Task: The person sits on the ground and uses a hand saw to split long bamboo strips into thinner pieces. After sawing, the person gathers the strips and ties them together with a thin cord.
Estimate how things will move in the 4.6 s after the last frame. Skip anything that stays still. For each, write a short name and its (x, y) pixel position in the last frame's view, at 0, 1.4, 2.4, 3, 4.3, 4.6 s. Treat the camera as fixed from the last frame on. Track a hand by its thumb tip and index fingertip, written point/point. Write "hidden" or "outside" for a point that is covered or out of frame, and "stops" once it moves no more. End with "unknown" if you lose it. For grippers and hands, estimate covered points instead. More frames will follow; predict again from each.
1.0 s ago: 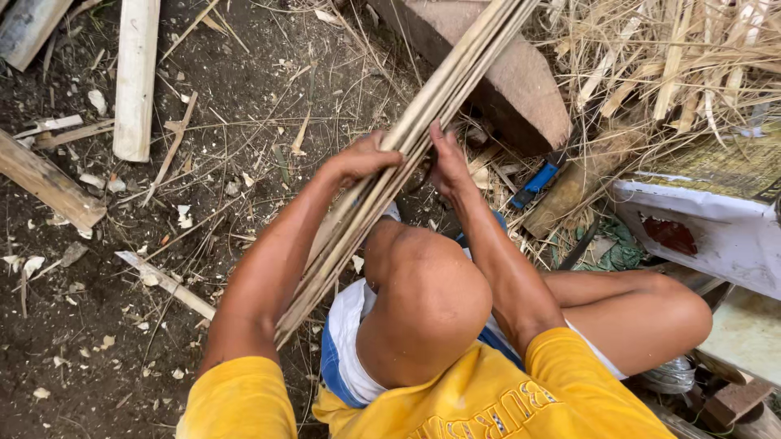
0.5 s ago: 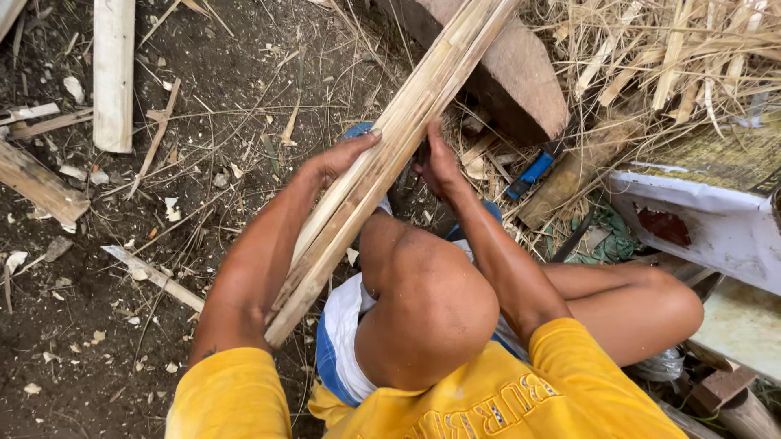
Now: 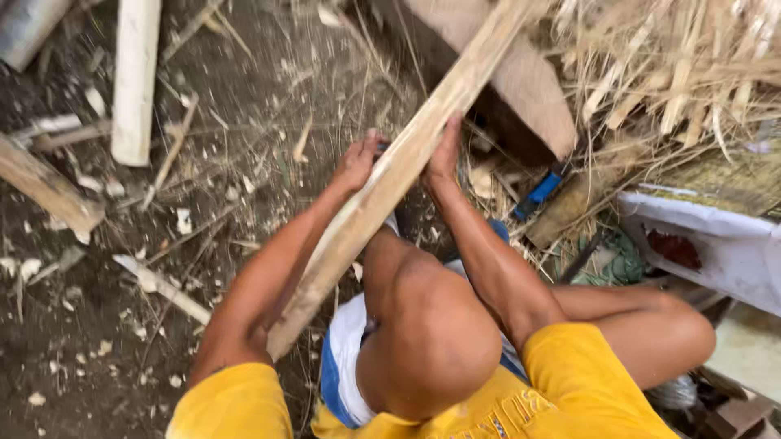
bundle of split bamboo strips: (405, 152) (397, 162) (395, 180) (404, 169) (390, 169) (401, 165)
thin dark cord: hidden hidden (416, 189) (380, 168) (385, 180) (395, 173)
left hand: (389, 142)/(378, 141) (395, 207)/(384, 176) (373, 168)/(381, 176) (374, 177)/(376, 179) (354, 154)/(363, 165) (385, 180)/(386, 181)
right hand: (455, 115)/(440, 107) (432, 136)/(399, 137) (408, 191)/(402, 190) (367, 155)/(379, 159) (436, 194)/(439, 227) (407, 168)/(401, 160)

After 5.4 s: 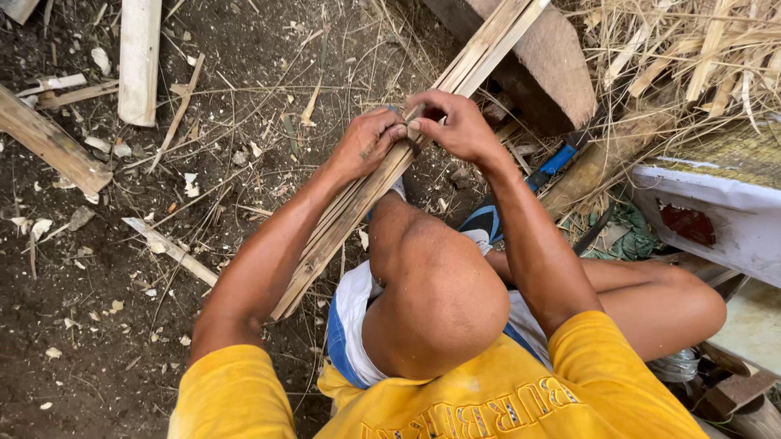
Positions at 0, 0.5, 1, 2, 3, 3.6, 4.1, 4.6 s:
bundle of split bamboo strips: (411, 134) (412, 133) (401, 146) (409, 135) (411, 134) (402, 139) (404, 144) (426, 119)
thin dark cord: (409, 132) (406, 129) (394, 146) (405, 138) (403, 131) (399, 138) (398, 147) (401, 154)
left hand: (403, 131)/(401, 138) (401, 136)/(394, 132) (398, 130)/(399, 148) (389, 108)/(392, 129) (396, 137)/(399, 129) (391, 142)/(394, 140) (393, 138)/(392, 142) (437, 122)/(419, 89)
right hand: (416, 122)/(416, 112) (413, 114)/(417, 113) (395, 151)/(410, 141) (425, 136)/(415, 157) (406, 136)/(410, 122) (412, 138)/(414, 105) (400, 144)/(413, 154) (475, 87)/(472, 102)

